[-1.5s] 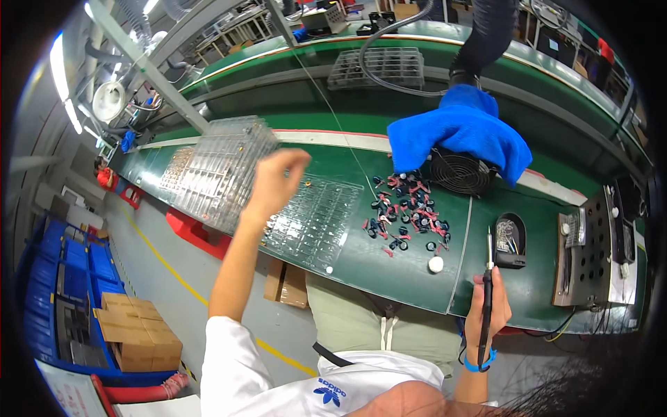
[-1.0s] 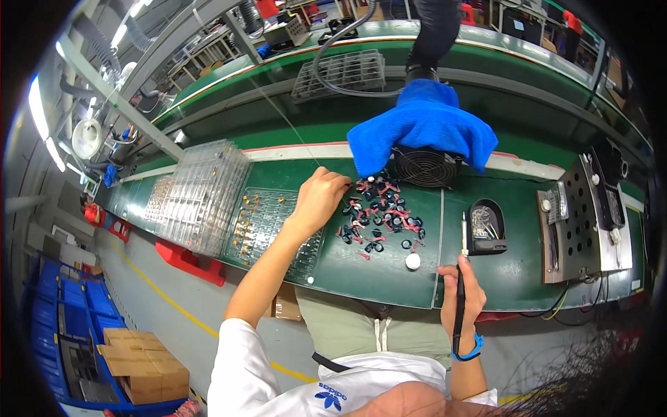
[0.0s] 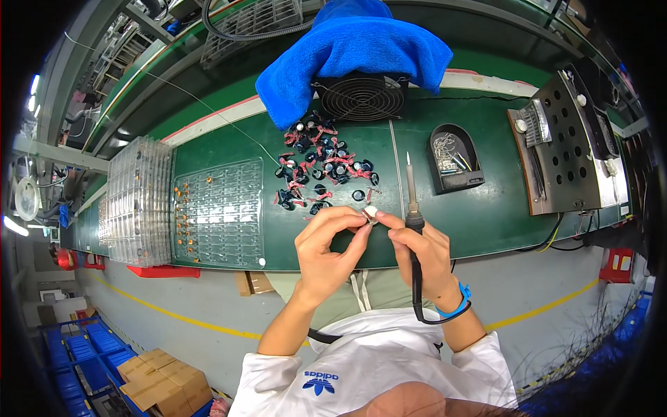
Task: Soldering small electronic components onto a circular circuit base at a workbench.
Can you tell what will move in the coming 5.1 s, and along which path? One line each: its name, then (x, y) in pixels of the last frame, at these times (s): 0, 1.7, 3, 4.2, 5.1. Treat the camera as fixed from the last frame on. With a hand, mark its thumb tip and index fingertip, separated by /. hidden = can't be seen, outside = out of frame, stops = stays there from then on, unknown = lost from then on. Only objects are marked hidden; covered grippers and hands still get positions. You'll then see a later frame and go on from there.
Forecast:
black-handled soldering iron: (415, 229) (431, 226) (418, 268) stops
left hand: (364, 227)/(361, 216) (202, 241)/(196, 235) (359, 222)/(362, 213) stops
right hand: (396, 232)/(397, 229) (407, 237)/(409, 222) (405, 271)/(418, 252) stops

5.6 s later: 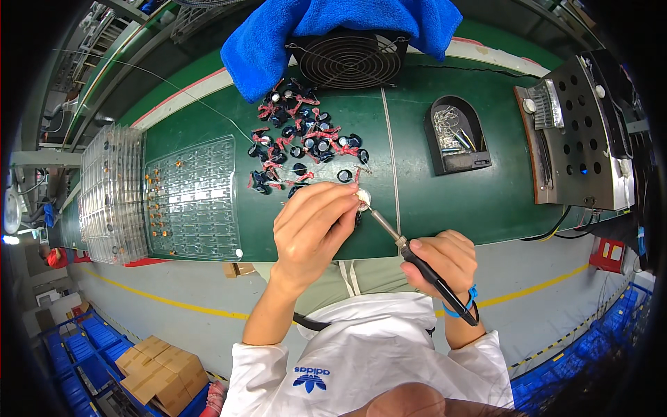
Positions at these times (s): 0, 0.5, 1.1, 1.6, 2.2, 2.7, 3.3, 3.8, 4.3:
black-handled soldering iron: (416, 261) (417, 247) (433, 212) (434, 216) (429, 224) (423, 218) (388, 218) (417, 210) (418, 213)
black round part with red wires: hidden hidden hidden hidden (270, 183) (356, 210) (346, 215) (358, 209) (356, 212)
right hand: (399, 265)/(414, 243) (409, 262)/(425, 231) (418, 227)/(429, 185) (409, 231)/(419, 191) (400, 236)/(410, 203) (392, 232)/(403, 206) (364, 236)/(362, 216) (384, 224)/(390, 207) (387, 224)/(390, 206)

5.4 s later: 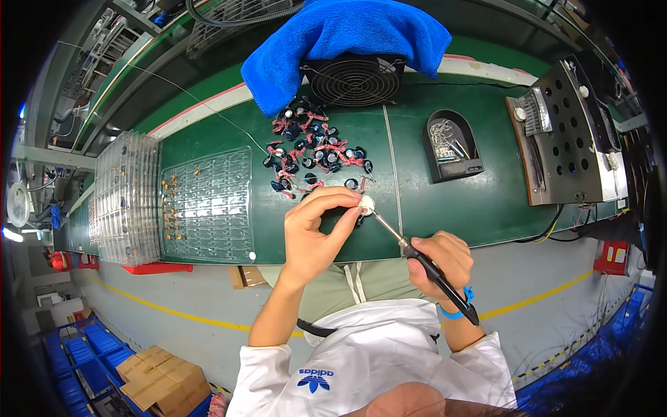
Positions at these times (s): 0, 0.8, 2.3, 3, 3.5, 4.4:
black-handled soldering iron: (420, 259) (418, 259) (425, 257) (442, 215) (432, 220) (423, 228)
left hand: (354, 213)/(354, 200) (353, 214)/(354, 202) (355, 210)/(359, 196) (152, 195)/(146, 188) (142, 185)/(137, 173) (307, 211)/(305, 198)
right hand: (406, 258)/(418, 240) (402, 261)/(415, 241) (409, 265)/(421, 238) (428, 230)/(438, 188) (415, 230)/(426, 196) (394, 231)/(407, 206)

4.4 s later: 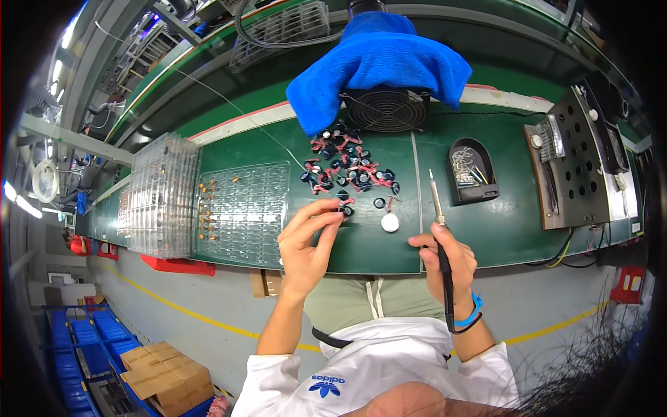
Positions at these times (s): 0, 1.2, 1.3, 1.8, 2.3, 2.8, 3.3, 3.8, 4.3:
black-handled soldering iron: (442, 246) (431, 233) (429, 233) (432, 234) (445, 264) (438, 272) (436, 275) (443, 273) (446, 271)
black round part with red wires: (346, 211) (385, 234) (383, 234) (385, 234) (384, 233) (384, 233) (384, 233) (384, 233) hidden
small orange electronic component: (236, 177) (236, 177) (236, 177) (288, 196) (364, 223) (388, 223) (387, 225) (388, 224) hidden
left hand: (338, 225)/(338, 213) (239, 200)/(236, 188) (224, 193)/(223, 182) (240, 185)/(238, 179) (359, 231)/(359, 219) (378, 228)/(382, 220) (377, 228)/(381, 220) (378, 225)/(382, 217) (381, 224)/(381, 216)
right hand: (416, 249)/(429, 225) (411, 242)/(408, 236) (410, 241)/(407, 235) (408, 244)/(409, 233) (424, 281)/(441, 245) (420, 273)/(438, 256) (419, 274)/(435, 257) (425, 274)/(441, 255) (428, 273)/(443, 255)

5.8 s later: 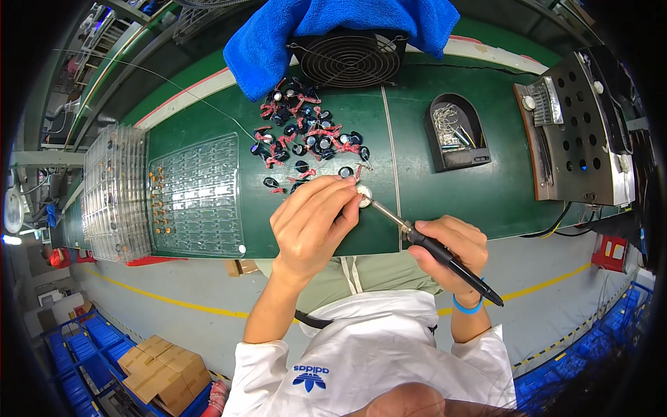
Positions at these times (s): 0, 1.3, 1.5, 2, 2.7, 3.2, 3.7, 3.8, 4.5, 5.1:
black-handled soldering iron: (429, 244) (448, 202) (445, 200) (440, 210) (432, 209) (401, 213) (423, 210) (440, 210) (426, 256) (420, 255)
black round part with red wires: hidden hidden hidden (282, 186) (326, 194) (354, 203) (346, 209) stops
left hand: (349, 194)/(350, 188) (191, 190)/(179, 179) (90, 179)/(86, 174) (188, 181)/(187, 170) (321, 202)/(317, 199) (343, 206)/(344, 201) (296, 176)/(295, 157) (303, 175)/(301, 157) (335, 199)/(333, 195) (335, 200)/(333, 200)
right hand: (407, 248)/(419, 223) (435, 207)/(445, 173) (431, 204)/(439, 174) (420, 214)/(433, 178) (409, 218)/(404, 212) (387, 223)/(382, 221) (393, 226)/(394, 207) (411, 223)/(424, 201) (409, 254)/(426, 236) (403, 257)/(419, 236)

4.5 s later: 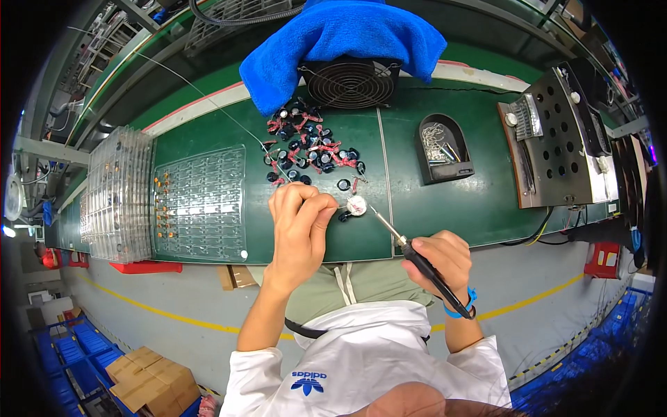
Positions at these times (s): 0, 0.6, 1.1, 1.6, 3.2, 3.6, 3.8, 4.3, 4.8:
black-handled soldering iron: (417, 261) (411, 260) (412, 252) (413, 237) (412, 258) stops
thin silver solder wire: (203, 96) (213, 104) (200, 113) (190, 108) stops
left hand: (333, 208)/(331, 205) (333, 210)/(331, 209) (323, 209)/(319, 200) (167, 178)/(164, 169) (342, 208)/(346, 198) stops
right hand: (400, 261)/(416, 242) (395, 263)/(409, 243) (398, 260)/(412, 235) (399, 246)/(412, 219) (399, 258)/(411, 240) stops

